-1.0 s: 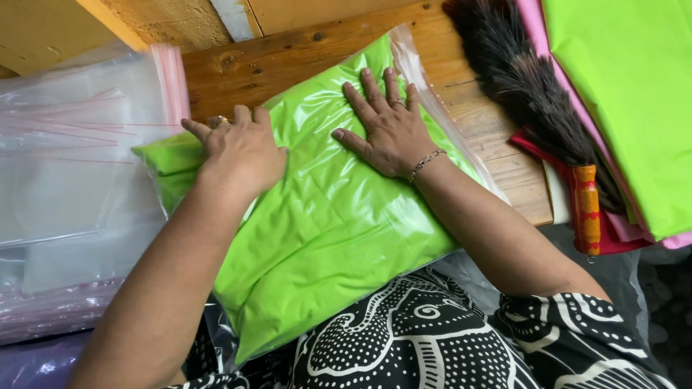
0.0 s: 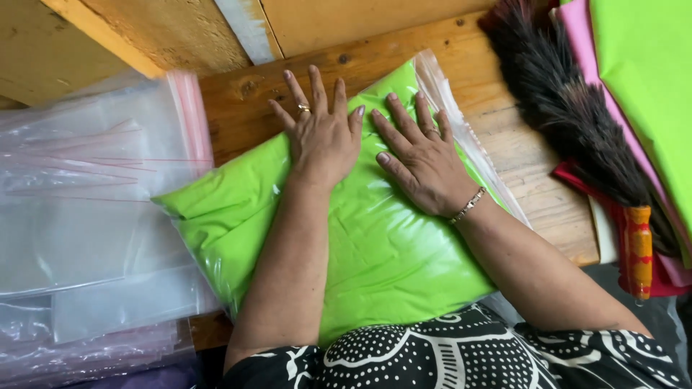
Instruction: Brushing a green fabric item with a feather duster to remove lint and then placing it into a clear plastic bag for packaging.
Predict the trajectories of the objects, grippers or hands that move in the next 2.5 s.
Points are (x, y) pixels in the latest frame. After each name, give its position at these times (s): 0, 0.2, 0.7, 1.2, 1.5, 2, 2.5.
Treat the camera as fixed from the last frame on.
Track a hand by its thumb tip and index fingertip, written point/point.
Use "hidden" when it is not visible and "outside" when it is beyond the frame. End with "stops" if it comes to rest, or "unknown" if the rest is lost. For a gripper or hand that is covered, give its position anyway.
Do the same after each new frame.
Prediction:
left hand: (361, 105)/(339, 79) (369, 97)/(343, 54) (397, 120)/(389, 84) (395, 119)/(387, 80) (393, 118)/(385, 80) (411, 129)/(383, 78) (413, 133)/(384, 80)
right hand: (380, 157)/(373, 114) (377, 162)/(377, 112) (380, 164)/(398, 100) (358, 269)/(372, 194) (360, 266)/(373, 192) (364, 264)/(373, 190) (374, 275)/(382, 197)

